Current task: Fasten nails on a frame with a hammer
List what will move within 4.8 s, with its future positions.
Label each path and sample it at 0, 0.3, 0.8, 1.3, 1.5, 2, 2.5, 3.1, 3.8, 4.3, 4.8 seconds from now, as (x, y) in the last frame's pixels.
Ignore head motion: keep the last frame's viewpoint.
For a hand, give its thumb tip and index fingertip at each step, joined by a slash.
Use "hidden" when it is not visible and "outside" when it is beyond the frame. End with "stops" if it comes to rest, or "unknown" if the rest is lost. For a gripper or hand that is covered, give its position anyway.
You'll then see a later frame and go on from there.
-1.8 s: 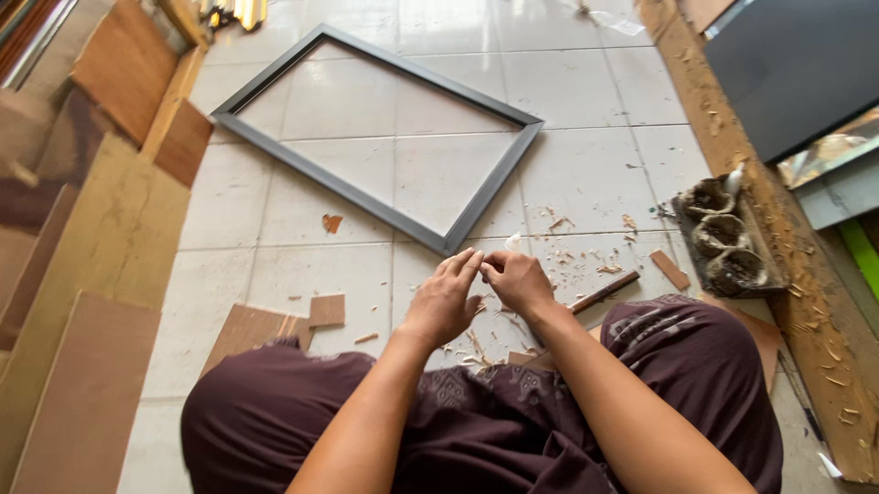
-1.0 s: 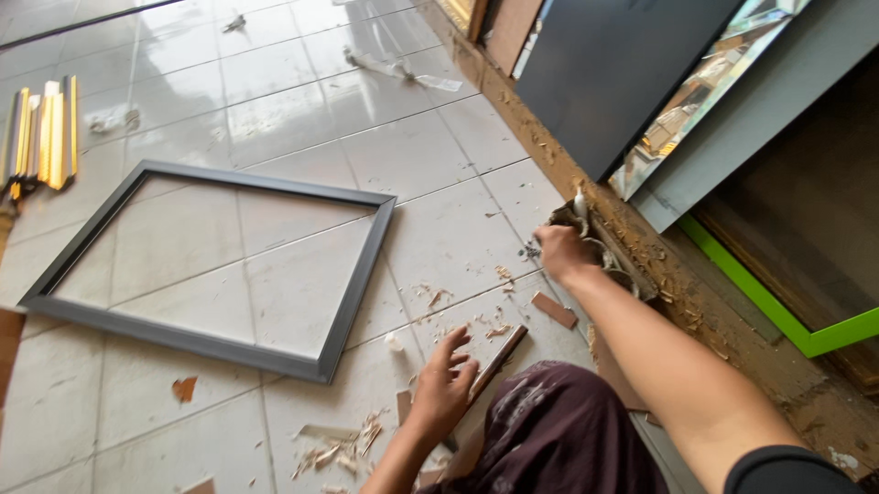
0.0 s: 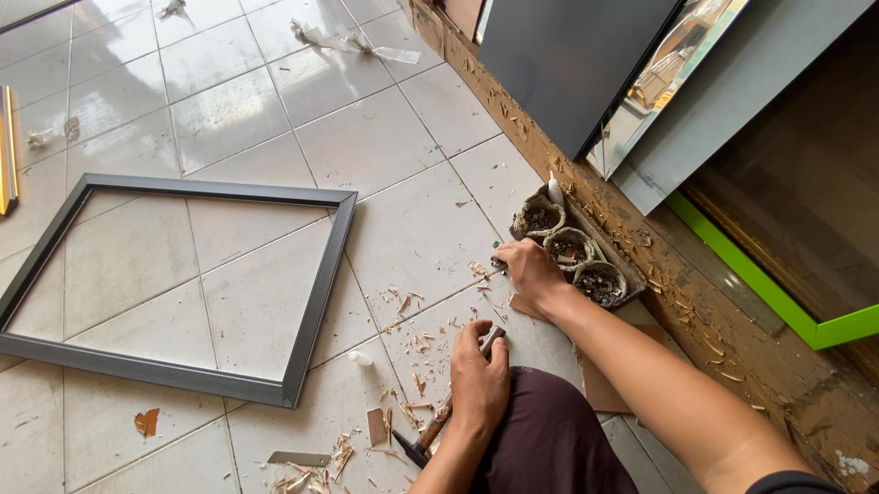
small dark nail: hidden (503, 262) (495, 260) (253, 356) (240, 399) (256, 397) (250, 398) (247, 386) (245, 399) (254, 397) (259, 398)
left hand: (498, 338)/(492, 324) (497, 340)/(491, 325) (493, 345)/(484, 322) (251, 487)/(249, 456) (265, 479)/(256, 442) (305, 463)/(295, 431) (305, 467)/(296, 436) stops
right hand: (511, 250)/(495, 252) (509, 270)/(505, 258) (495, 261)/(496, 259) (270, 352)/(258, 345) (252, 392)/(236, 388) (272, 390)/(246, 379) (267, 393)/(248, 381) (254, 381)/(253, 374) (257, 392)/(243, 389) (267, 390)/(247, 385) (273, 393)/(249, 377)

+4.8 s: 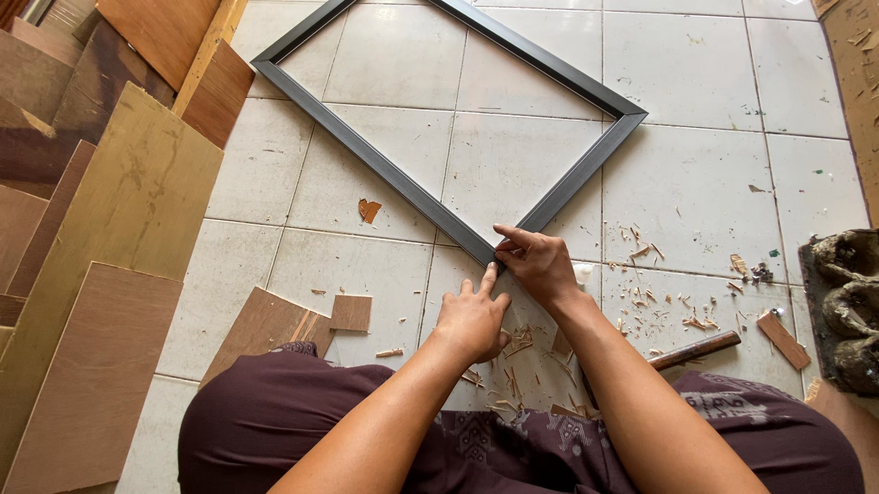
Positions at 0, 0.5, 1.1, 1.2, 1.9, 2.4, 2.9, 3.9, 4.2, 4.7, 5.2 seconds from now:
wooden-handled hammer: (668, 360) (668, 360) (668, 360) (668, 360) (668, 360) (641, 355) (526, 270) (514, 263) (512, 262) (521, 251) (517, 250)
left hand: (505, 338)/(501, 304) (506, 339)/(501, 304) (506, 338)/(502, 304) (505, 339)/(501, 304) (511, 334)/(508, 300) (510, 342)/(503, 337) (493, 332)/(489, 280) (488, 310)/(494, 270) stops
right hand: (501, 254)/(493, 229) (501, 256)/(493, 229) (500, 257)/(493, 231) (499, 257)/(493, 232) (544, 252)/(547, 286) (600, 384)/(597, 369) (511, 287)/(515, 254) (513, 275)/(506, 239) (511, 277)/(505, 243) (516, 268)/(516, 229) (514, 268)/(513, 230)

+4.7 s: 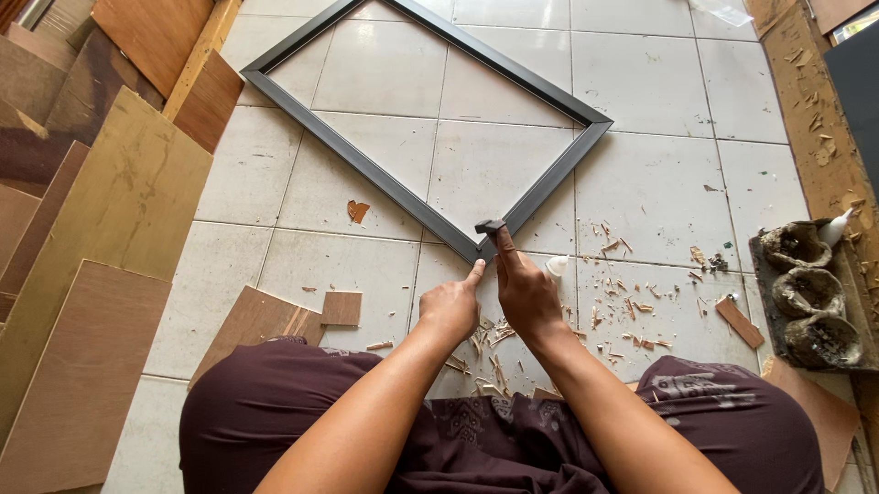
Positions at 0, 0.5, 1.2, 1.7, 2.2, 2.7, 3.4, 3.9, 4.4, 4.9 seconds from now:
wooden-handled hammer: (503, 246) (499, 246) (500, 253) (531, 325) (545, 328) stops
small dark nail: hidden hidden hidden hidden hidden (705, 261) (495, 235) (480, 241) stops
left hand: (475, 304)/(477, 266) (474, 303)/(477, 264) (475, 305)/(478, 266) (490, 264)/(477, 281) (516, 264)/(487, 294) (511, 264)/(485, 295) (485, 303)/(482, 262) stops
right hand: (499, 259)/(498, 224) (497, 260)/(495, 225) (498, 263)/(494, 240) (532, 316)/(526, 307) (731, 276)/(732, 268) (699, 265)/(701, 261) (498, 238)/(492, 230) (483, 248)/(479, 242) (484, 247)/(478, 242) (484, 247)/(482, 233)

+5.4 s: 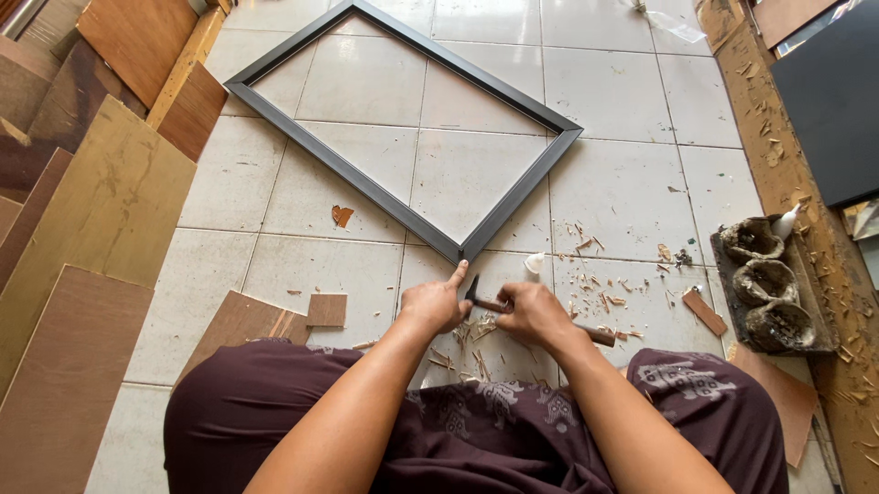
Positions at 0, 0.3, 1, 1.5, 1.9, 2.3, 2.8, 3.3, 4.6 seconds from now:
dark gray picture frame: (405, 121) (405, 121) (405, 121) (405, 121) (405, 121) (405, 121) (405, 121) (405, 121) (495, 125)
wooden-handled hammer: (533, 317) (507, 256) (473, 252) (475, 248) (471, 259) (473, 248) (474, 251) (477, 260) (509, 335)
left hand: (469, 302)/(463, 264) (468, 301)/(460, 267) (466, 311)/(458, 265) (467, 309)/(459, 265) (466, 310)/(459, 266) (467, 308)/(459, 265) (467, 309)/(460, 265) (466, 309)/(460, 267) (422, 206)/(425, 228)
right hand: (498, 320)/(499, 310) (503, 270)/(500, 251) (474, 272)/(466, 236) (479, 266)/(470, 230) (476, 277)/(465, 244) (477, 269)/(469, 232) (476, 272)/(467, 236) (481, 279)/(471, 245) (613, 187)/(606, 189)

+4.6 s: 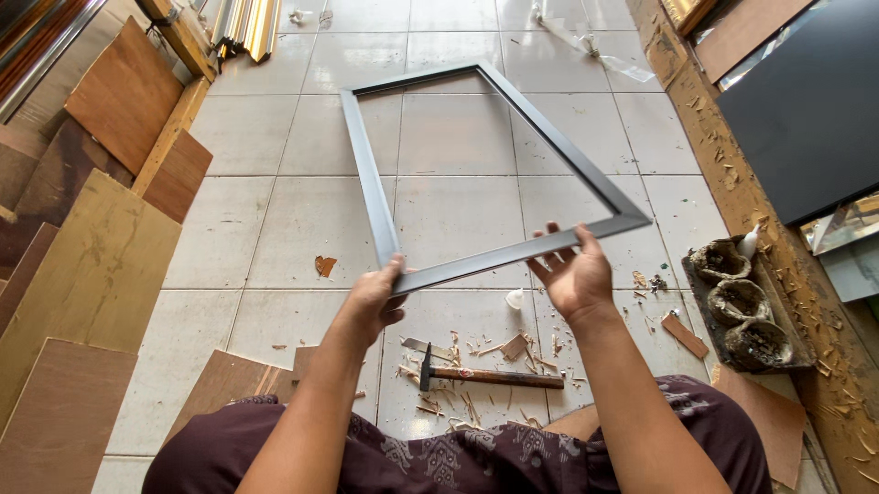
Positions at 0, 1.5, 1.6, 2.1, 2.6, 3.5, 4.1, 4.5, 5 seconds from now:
dark gray picture frame: (467, 172) (443, 165) stops
small dark nail: hidden hidden hidden (658, 284) (539, 253) (445, 280) (444, 281) (442, 284) (450, 265)
left hand: (399, 254)/(404, 274) (461, 353)/(455, 306) (464, 349)/(459, 304) (465, 349)/(460, 301) (468, 356)/(456, 304) (470, 357)/(452, 307) (468, 356)/(451, 307) (467, 358)/(451, 308) (467, 364)/(451, 308)
right hand: (578, 226)/(573, 228) (662, 235)/(663, 254) (675, 278)/(679, 280) (662, 288)/(663, 290) (534, 247)/(546, 245) (452, 284)/(444, 271) (452, 287)/(444, 273) (447, 289)/(437, 275) (452, 266)/(449, 262)

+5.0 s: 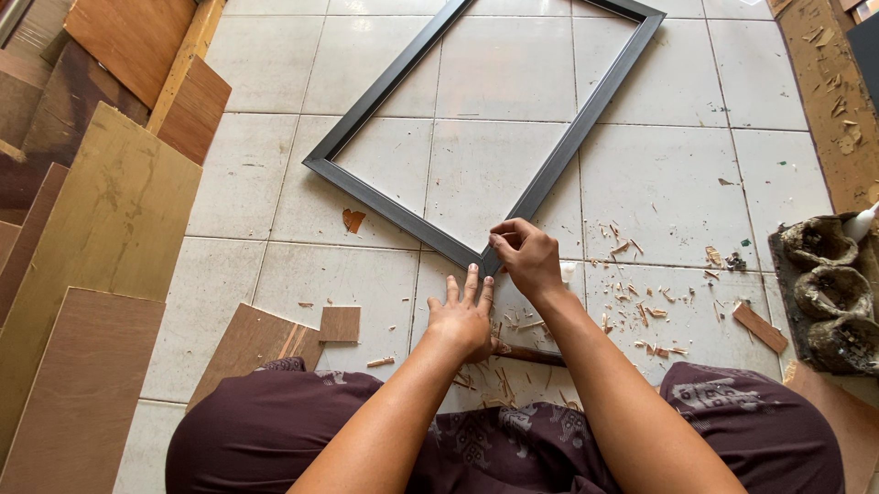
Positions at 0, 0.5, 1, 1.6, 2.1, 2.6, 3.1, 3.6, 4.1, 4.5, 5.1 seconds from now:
wooden-handled hammer: (532, 355) (532, 355) (532, 355) (532, 355) (532, 355) (532, 355) (519, 353) (509, 267) (510, 254) (501, 266) (499, 273)
small dark nail: (492, 237) (487, 243) (481, 255) (482, 257) (481, 257) (484, 259) (480, 274) (480, 274) (480, 274) (480, 274) hidden
left hand: (502, 346)/(488, 282) (501, 345)/(487, 282) (502, 346)/(487, 282) (503, 347)/(487, 282) (504, 348)/(487, 282) (502, 348)/(487, 283) (468, 309)/(454, 261) (473, 315)/(483, 275) (486, 317)/(483, 280) stops
right hand: (493, 237)/(490, 231) (489, 245)/(485, 234) (493, 254)/(479, 249) (489, 260)/(482, 232) (486, 261)/(480, 233) (489, 255)/(492, 228) (503, 367)/(485, 342) (515, 300)/(506, 260) (511, 278)/(506, 236) (500, 294)/(490, 252) (506, 295)/(493, 260)

